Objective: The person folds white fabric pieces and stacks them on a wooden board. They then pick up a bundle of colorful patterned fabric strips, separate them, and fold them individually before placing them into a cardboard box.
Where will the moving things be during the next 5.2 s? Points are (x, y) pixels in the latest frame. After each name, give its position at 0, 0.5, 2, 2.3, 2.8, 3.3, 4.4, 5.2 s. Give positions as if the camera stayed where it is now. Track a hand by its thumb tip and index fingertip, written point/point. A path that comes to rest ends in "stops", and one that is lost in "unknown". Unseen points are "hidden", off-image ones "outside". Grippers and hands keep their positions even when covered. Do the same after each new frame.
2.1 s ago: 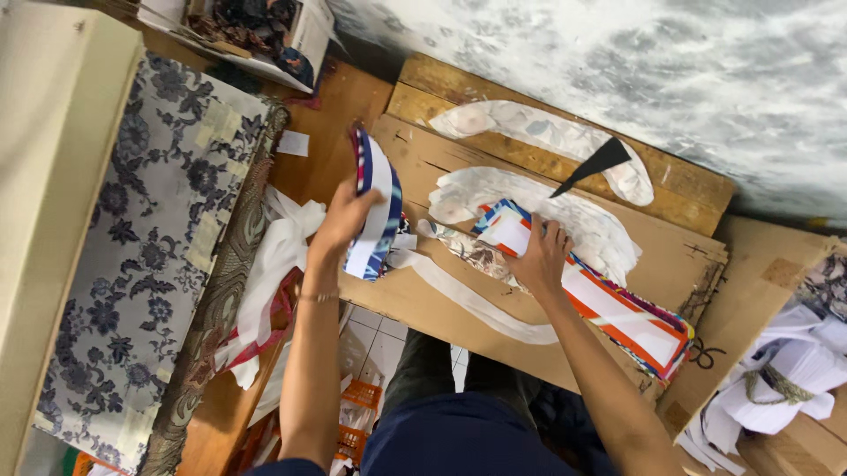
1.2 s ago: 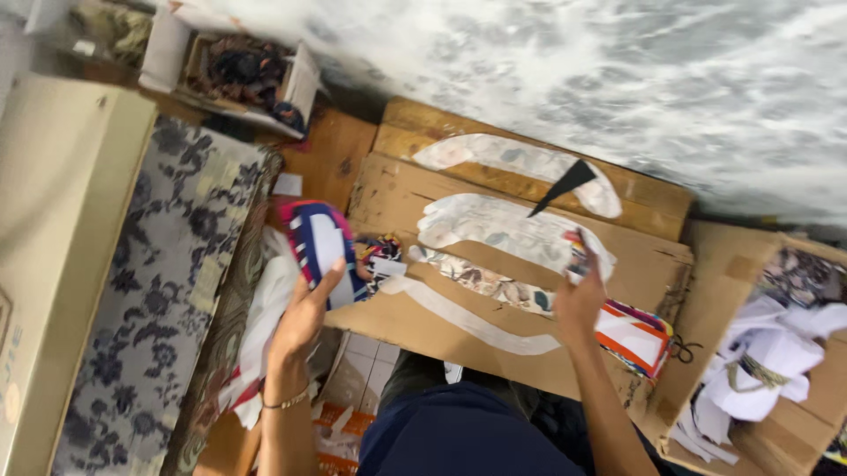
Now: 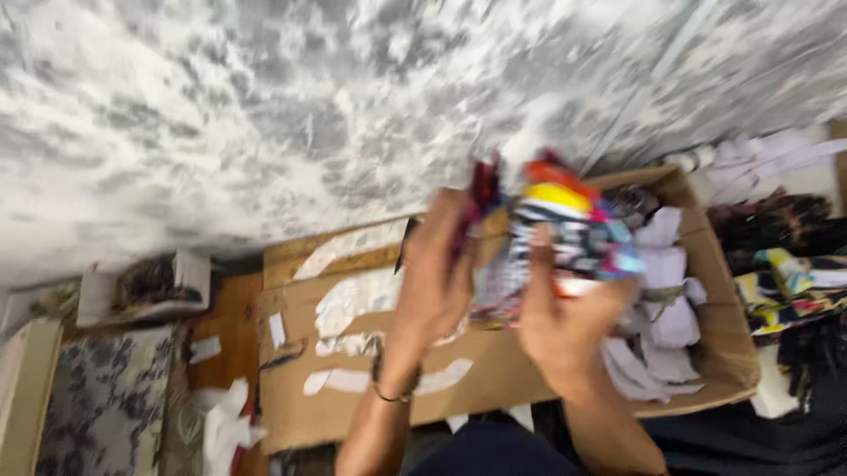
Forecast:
navy and white fabric strip bundle: (479, 218) (484, 204) outside outside (91, 192) hidden hidden hidden
orange and white fabric strip bundle: (562, 245) (550, 236) outside outside (183, 342) (549, 389) (580, 360) (567, 319)
thin dark fabric tie: (282, 356) (282, 356) (273, 340) hidden hidden hidden hidden hidden
small white label: (277, 329) (277, 329) (277, 329) (181, 407) hidden hidden hidden hidden
left hand: (478, 222)/(487, 185) (515, 260)/(490, 181) outside outside/(28, 466) (125, 381)/(165, 317) (527, 381)/(483, 382) (572, 365)/(564, 348) (597, 297)/(580, 299)
right hand: (539, 234)/(558, 216) (496, 264)/(514, 194) (252, 348)/(239, 342) (160, 389)/(153, 385) (236, 469)/(226, 397) (546, 406)/(539, 380) (597, 343)/(592, 319) (596, 297)/(587, 310)

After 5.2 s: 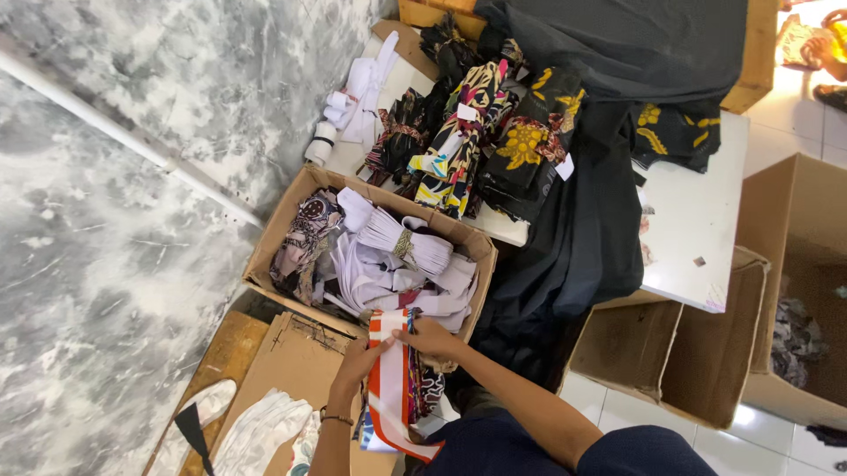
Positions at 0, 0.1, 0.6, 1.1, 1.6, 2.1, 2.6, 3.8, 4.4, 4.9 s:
orange and white fabric strip bundle: (394, 377) (394, 376) (427, 377) (428, 385) (433, 395) (427, 401) (423, 401) (407, 373) (419, 365) (402, 385)
left hand: (390, 340)/(388, 348) (390, 343)/(385, 352) (423, 359)/(401, 375) (427, 366)/(435, 368) (418, 370)/(430, 378) (445, 377)/(452, 370) (429, 380)/(445, 383) (405, 352)/(413, 361) (409, 342)/(413, 353) (413, 346)/(415, 356)
right hand: (395, 334)/(408, 340) (403, 340)/(419, 344) (450, 371)/(450, 363) (461, 377)/(450, 368) (489, 390)/(481, 386) (431, 383)/(428, 374) (427, 341)/(418, 343) (420, 351)/(406, 338) (426, 382)/(424, 373) (411, 377)/(410, 369)

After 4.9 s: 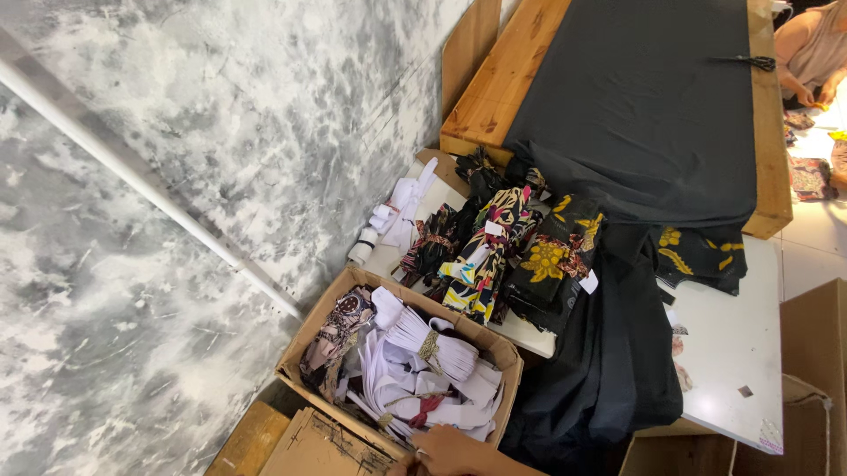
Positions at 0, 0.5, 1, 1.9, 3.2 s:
orange and white fabric strip bundle: (413, 468) outside outside outside outside
thin dark fabric tie: hidden hidden (441, 457) (414, 472) hidden
small white label: hidden (409, 433) (425, 430) (405, 438) outside
left hand: (427, 426)/(429, 438) (437, 457)/(433, 457) (440, 458)/(434, 453) (416, 475)/(408, 464) (404, 469)/(398, 467)
right hand: (423, 458)/(423, 450) (433, 446)/(425, 420) (453, 463)/(431, 417) (422, 473)/(405, 446) (422, 467)/(403, 439)

